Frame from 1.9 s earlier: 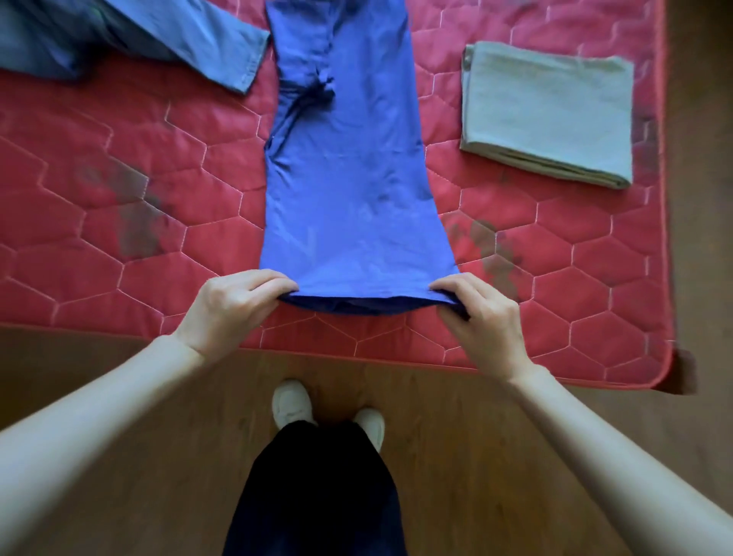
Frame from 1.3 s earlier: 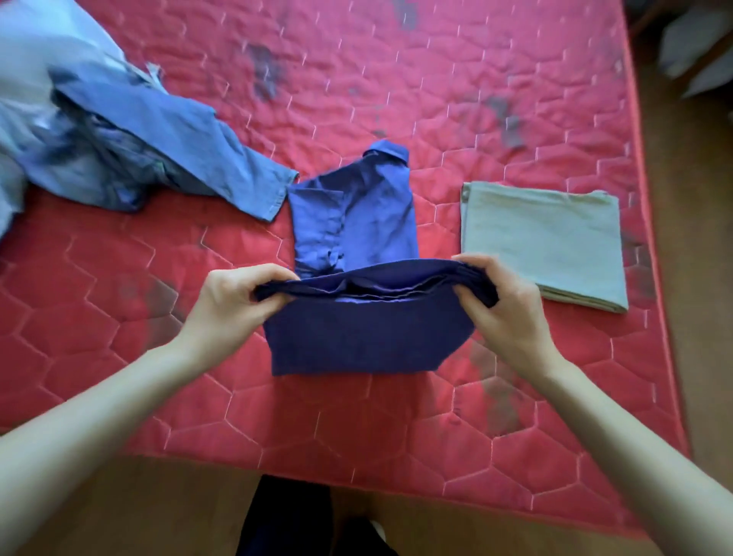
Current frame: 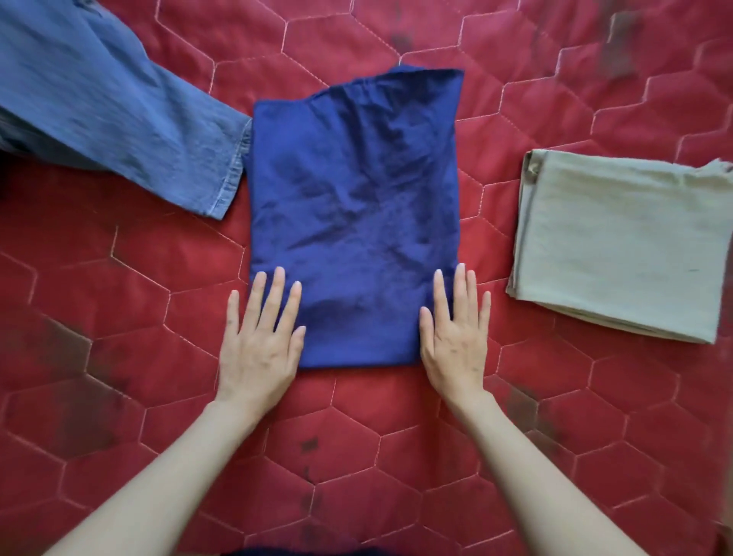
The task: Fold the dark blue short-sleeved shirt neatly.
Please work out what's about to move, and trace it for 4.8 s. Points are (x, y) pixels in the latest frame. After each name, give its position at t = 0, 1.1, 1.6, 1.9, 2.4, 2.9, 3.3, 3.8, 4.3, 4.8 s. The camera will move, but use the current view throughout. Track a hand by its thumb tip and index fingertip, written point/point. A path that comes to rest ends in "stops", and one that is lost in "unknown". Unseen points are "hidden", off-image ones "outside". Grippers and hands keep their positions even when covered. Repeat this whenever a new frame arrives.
dark blue short-sleeved shirt: (355, 224) (354, 235) (353, 230) (356, 237) (359, 260) (355, 314) (347, 242) (340, 223) (355, 238) (354, 247)
left hand: (299, 324)/(293, 283) (317, 149)/(304, 106) (279, 333)/(270, 291) (289, 355)/(308, 317) (256, 336)/(267, 334) (242, 357)/(240, 340) (254, 195)/(267, 177) (325, 229)/(326, 190) (292, 237)/(271, 200) (343, 212)/(336, 171)
right hand: (427, 306)/(439, 274) (384, 116)/(390, 73) (403, 354)/(414, 308) (436, 345)/(413, 316) (458, 333)/(443, 326) (489, 332)/(481, 321) (432, 166)/(427, 155) (356, 194)/(353, 165) (431, 204)/(452, 170) (352, 219)/(346, 185)

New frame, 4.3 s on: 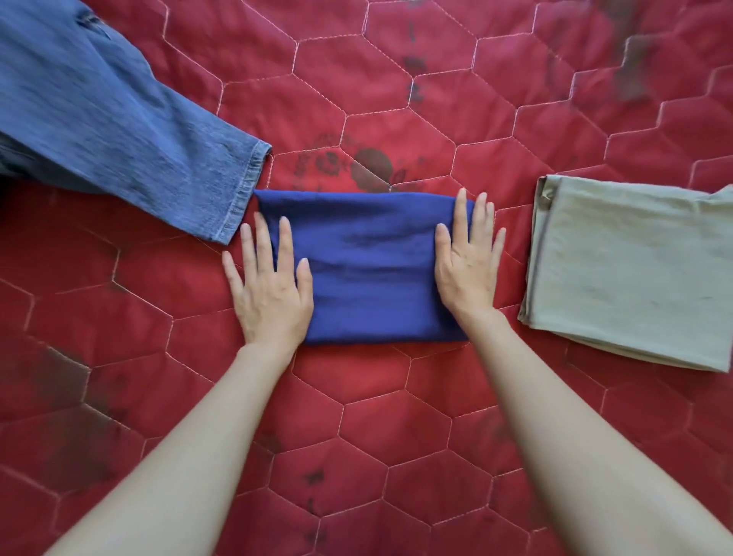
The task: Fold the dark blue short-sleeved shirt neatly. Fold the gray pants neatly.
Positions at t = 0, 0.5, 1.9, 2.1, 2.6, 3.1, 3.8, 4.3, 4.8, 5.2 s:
dark blue short-sleeved shirt: (366, 267) (363, 272) (354, 286) (374, 304) (539, 421) (571, 436) (567, 431) (590, 421) stops
left hand: (299, 263)/(278, 224) (352, 238)/(345, 195) (291, 297)/(275, 261) (314, 313)/(301, 276) (503, 440)/(492, 404) (554, 451)/(540, 417) (566, 435)/(556, 397) (460, 488)/(451, 458) outside outside
right hand: (442, 229)/(463, 195) (361, 245)/(355, 209) (418, 279)/(449, 243) (439, 304)/(473, 270) (624, 443)/(663, 414) (651, 462)/(680, 434) (646, 438)/(662, 409) (572, 467)/(566, 445) outside outside

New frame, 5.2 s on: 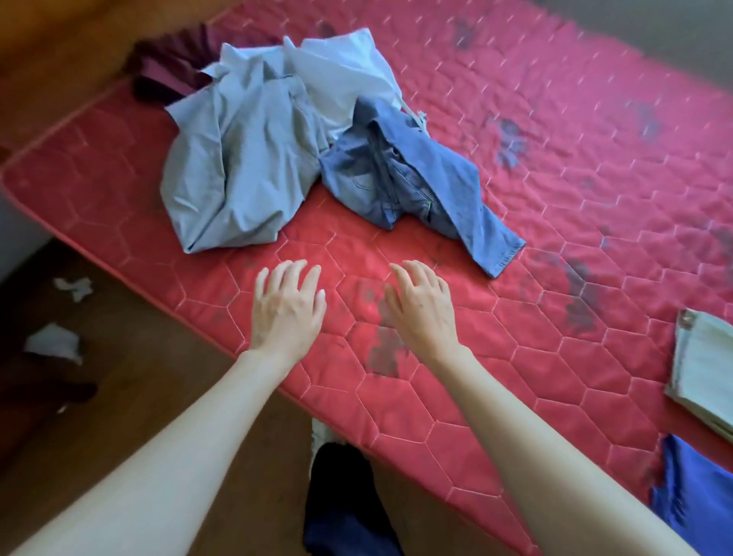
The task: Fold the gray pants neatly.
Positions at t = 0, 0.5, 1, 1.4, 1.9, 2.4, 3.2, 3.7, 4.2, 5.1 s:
gray pants: (243, 155) (243, 155) (243, 155) (257, 158) (223, 132) (215, 170) (201, 175) outside hidden (334, 190)
left hand: (316, 292)/(312, 269) (280, 198)/(278, 184) (269, 110)/(271, 100) (297, 88)/(283, 84) (243, 83)/(241, 69) (175, 268)/(192, 232) (198, 142)/(185, 157) unknown
right hand: (394, 286)/(395, 268) (338, 197)/(345, 191) (305, 123)/(315, 121) (313, 118)/(324, 124) (287, 111)/(291, 112) (251, 281)/(240, 269) (263, 216)/(264, 215) outside unknown

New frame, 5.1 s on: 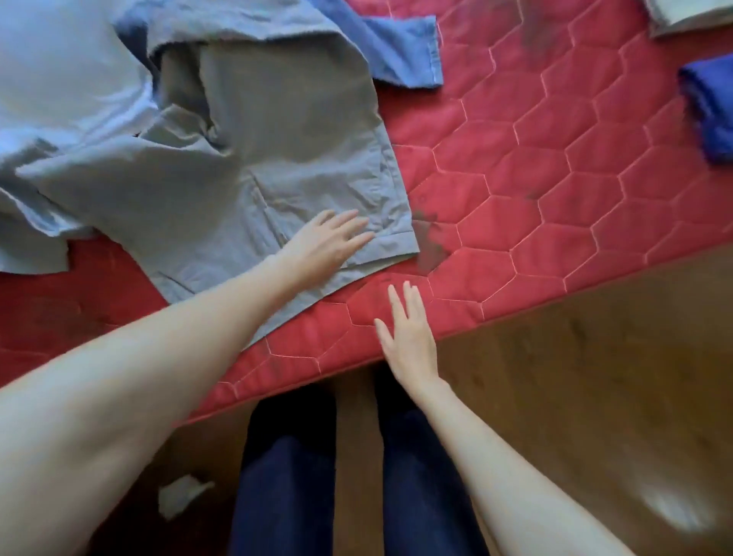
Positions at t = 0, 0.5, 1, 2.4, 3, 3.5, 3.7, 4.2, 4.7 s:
gray pants: (229, 161) (285, 132) (215, 209) hidden hidden hidden hidden hidden hidden
left hand: (340, 247)/(368, 230) (392, 245)/(418, 226) (370, 163)/(374, 146) unknown
right hand: (380, 317)/(395, 283) (274, 323)/(306, 322) (250, 314)/(274, 324) unknown

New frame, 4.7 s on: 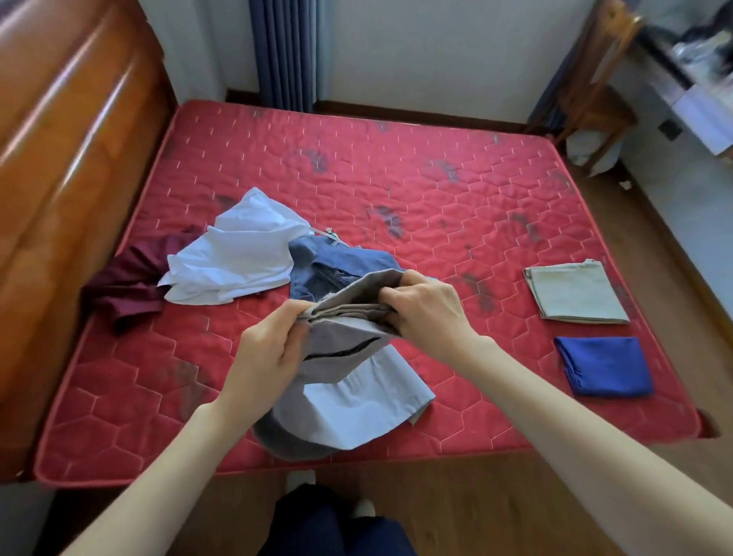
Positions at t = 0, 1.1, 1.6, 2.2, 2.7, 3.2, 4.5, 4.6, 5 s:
gray pants: (344, 361) (432, 289) (470, 330) (488, 271) (436, 252) (418, 226) outside outside outside
left hand: (304, 316)/(320, 308) (370, 144)/(401, 141) (393, 103)/(413, 108) outside outside (355, 132)/(346, 105) outside outside/(723, 393) (687, 364)/(692, 392)
right hand: (387, 305)/(388, 305) (563, 109)/(560, 130) (608, 48)/(599, 51) outside (463, 13)/outside outside unknown

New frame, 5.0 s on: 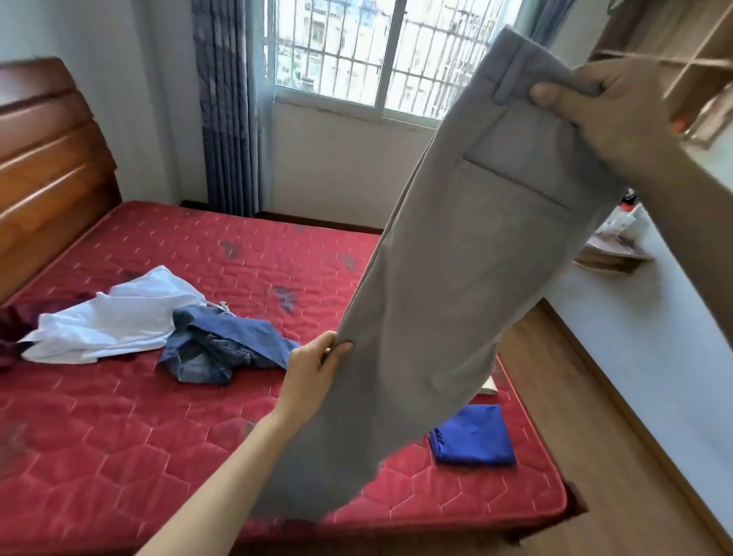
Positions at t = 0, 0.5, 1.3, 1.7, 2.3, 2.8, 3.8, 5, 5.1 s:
gray pants: (429, 315) (479, 369) (357, 380) (345, 349) (343, 351) (346, 350) (346, 352) (344, 358) (342, 376)
left hand: (345, 345)/(336, 362) (387, 444)/(387, 435) (325, 401)/(328, 396) (322, 346)/(323, 344) (328, 351)/(320, 342) (335, 353)/(328, 340) (337, 354)/(332, 342) stops
right hand: (535, 82)/(573, 122) (523, 193)/(541, 218) (375, 300)/(388, 306) (359, 268)/(366, 273) (324, 314)/(319, 306) (332, 317)/(331, 308) (384, 339)/(382, 339) (358, 332)/(363, 323) (338, 343)/(340, 331)

